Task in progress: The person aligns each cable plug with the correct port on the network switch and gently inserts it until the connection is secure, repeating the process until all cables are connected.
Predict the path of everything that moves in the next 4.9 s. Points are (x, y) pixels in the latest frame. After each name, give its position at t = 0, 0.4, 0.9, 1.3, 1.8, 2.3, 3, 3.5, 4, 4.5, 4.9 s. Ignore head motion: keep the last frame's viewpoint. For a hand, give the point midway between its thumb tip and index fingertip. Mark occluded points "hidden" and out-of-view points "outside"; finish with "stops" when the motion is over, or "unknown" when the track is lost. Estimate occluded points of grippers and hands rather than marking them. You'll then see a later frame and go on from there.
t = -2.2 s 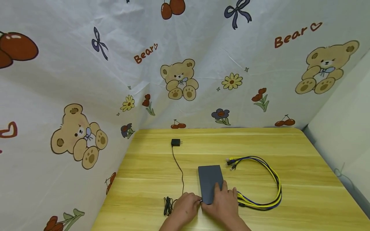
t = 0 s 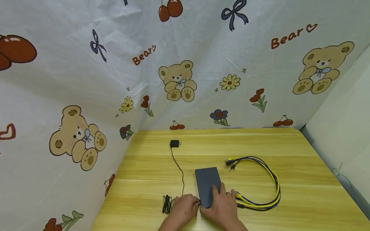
left hand: (202, 205) (203, 203) (204, 199) (205, 198) (205, 198) (204, 197) (204, 202) (201, 204) (210, 200) (216, 210) (218, 207)
right hand: (210, 197) (210, 195) (212, 193) (213, 190) (212, 192) (210, 194) (209, 196) (209, 200) (226, 198) (239, 201) (239, 199)

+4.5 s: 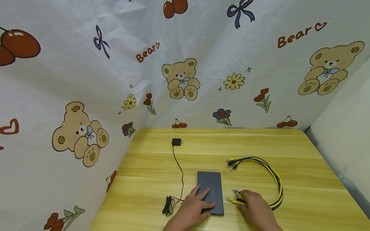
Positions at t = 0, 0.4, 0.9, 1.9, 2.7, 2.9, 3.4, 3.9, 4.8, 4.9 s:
left hand: (217, 210) (219, 208) (235, 199) (227, 195) (222, 195) (223, 195) (224, 195) (225, 195) (227, 199) (227, 199)
right hand: (240, 201) (240, 200) (237, 199) (236, 204) (234, 197) (235, 197) (235, 193) (232, 193) stops

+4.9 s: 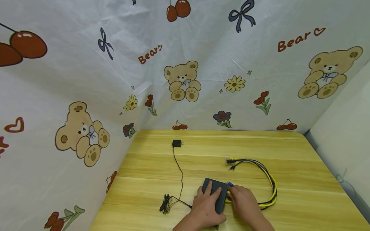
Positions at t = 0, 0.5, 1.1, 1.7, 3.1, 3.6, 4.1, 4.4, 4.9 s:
blue ethernet cable: (273, 180) (272, 180) (264, 178) stops
left hand: (228, 201) (227, 198) (225, 195) (224, 193) (224, 193) (224, 194) (225, 195) stops
right hand: (231, 196) (232, 194) (233, 200) (233, 198) (230, 206) (230, 200) (229, 199) stops

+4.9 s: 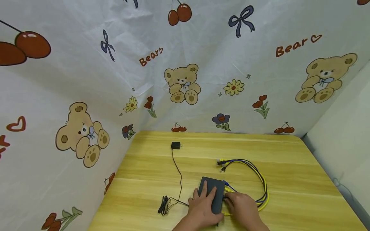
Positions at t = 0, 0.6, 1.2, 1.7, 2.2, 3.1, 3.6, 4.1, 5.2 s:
right hand: (228, 199) (227, 211) (229, 214) (229, 217) (228, 212) (228, 210) stops

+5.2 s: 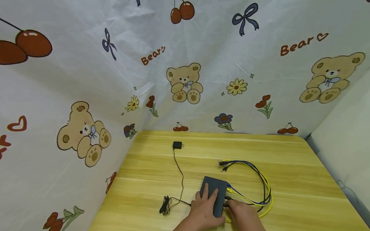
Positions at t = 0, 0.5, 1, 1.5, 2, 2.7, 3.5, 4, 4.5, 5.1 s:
right hand: (228, 210) (232, 210) (229, 221) (234, 222) (233, 228) (230, 218) (228, 217) (227, 216) unknown

